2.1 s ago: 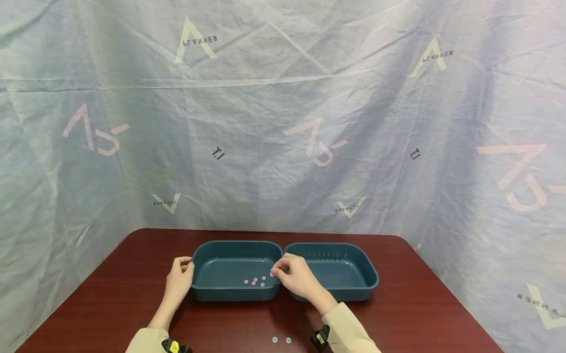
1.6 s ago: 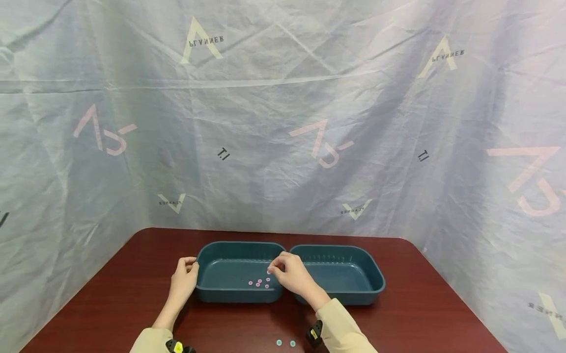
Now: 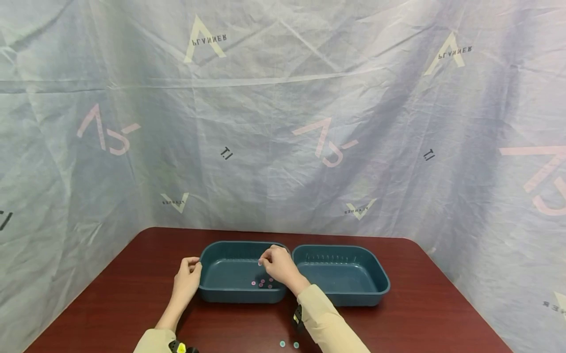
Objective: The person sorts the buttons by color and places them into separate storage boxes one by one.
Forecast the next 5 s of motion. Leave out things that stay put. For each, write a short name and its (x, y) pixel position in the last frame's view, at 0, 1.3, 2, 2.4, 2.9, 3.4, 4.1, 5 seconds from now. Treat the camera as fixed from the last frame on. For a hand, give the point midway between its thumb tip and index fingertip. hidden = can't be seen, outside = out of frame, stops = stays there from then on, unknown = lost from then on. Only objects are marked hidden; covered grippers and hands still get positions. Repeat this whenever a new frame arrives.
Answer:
right hand: (260, 262) (262, 263) (268, 271) (273, 281) (273, 288) (277, 295) (278, 311) (278, 325)

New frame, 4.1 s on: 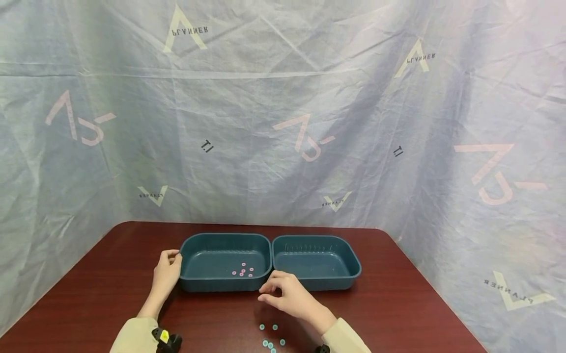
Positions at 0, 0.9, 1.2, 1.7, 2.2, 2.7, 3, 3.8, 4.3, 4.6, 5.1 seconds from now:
small turquoise button: (262, 327) (262, 327) (262, 327) (263, 327) (263, 324) (264, 321) (265, 320) (269, 303) (278, 280) (286, 268) (294, 265)
right hand: (259, 297) (259, 310) (259, 319) (261, 328) (260, 324) (262, 318) (263, 317) (268, 302) (277, 278) (286, 267) (294, 264)

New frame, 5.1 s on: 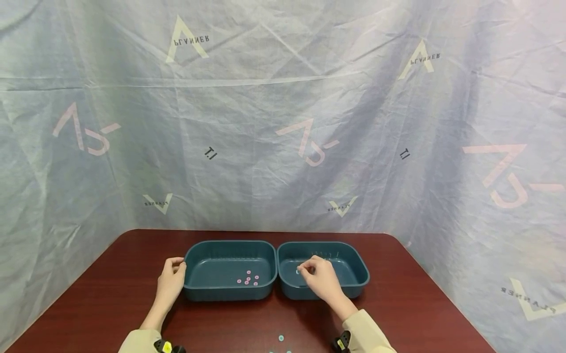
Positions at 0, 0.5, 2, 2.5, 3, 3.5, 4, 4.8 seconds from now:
small turquoise button: (299, 272) (306, 267) (312, 260) (311, 276) stops
right hand: (299, 271) (307, 266) (313, 260) (314, 261) (310, 262) (302, 272) (292, 283) (281, 305)

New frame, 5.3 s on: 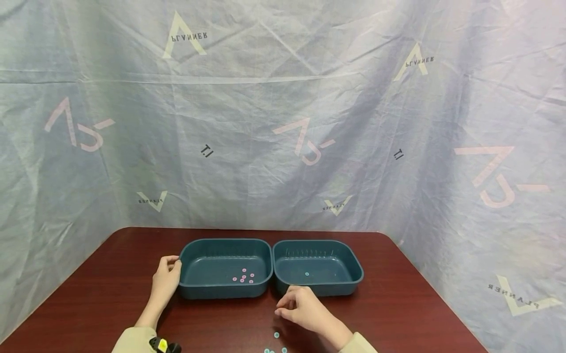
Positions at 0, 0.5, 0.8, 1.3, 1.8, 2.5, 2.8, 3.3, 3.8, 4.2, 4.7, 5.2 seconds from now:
small turquoise button: (276, 335) (276, 335) (276, 335) (277, 335) (277, 336) (276, 336) (275, 333) (275, 329) (278, 306) (287, 288) (299, 273) (305, 270)
right hand: (276, 312) (276, 321) (276, 326) (276, 334) (276, 336) (276, 336) (275, 334) (275, 328) (279, 305) (289, 287) (301, 273) (308, 270)

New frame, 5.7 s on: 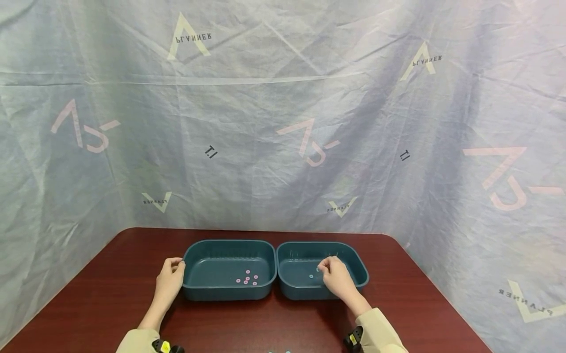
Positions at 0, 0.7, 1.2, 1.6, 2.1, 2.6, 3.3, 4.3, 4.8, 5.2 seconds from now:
small turquoise button: (318, 270) (322, 284) stops
right hand: (321, 270) (325, 267) (324, 267) (322, 268) (312, 273) (302, 282) (290, 298) (282, 329) (284, 343) (286, 352)

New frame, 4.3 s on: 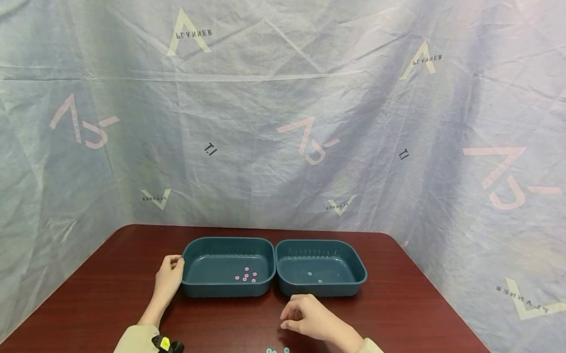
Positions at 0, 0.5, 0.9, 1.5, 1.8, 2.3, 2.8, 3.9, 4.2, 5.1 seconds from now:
small turquoise button: (287, 350) (287, 350) (287, 350) (287, 348) (287, 347) (288, 346) (287, 336) (297, 275) (301, 271) (306, 268)
right hand: (281, 326) (283, 340) (285, 350) (287, 349) (288, 350) (290, 344) (287, 335) (299, 276) (303, 271) (308, 268)

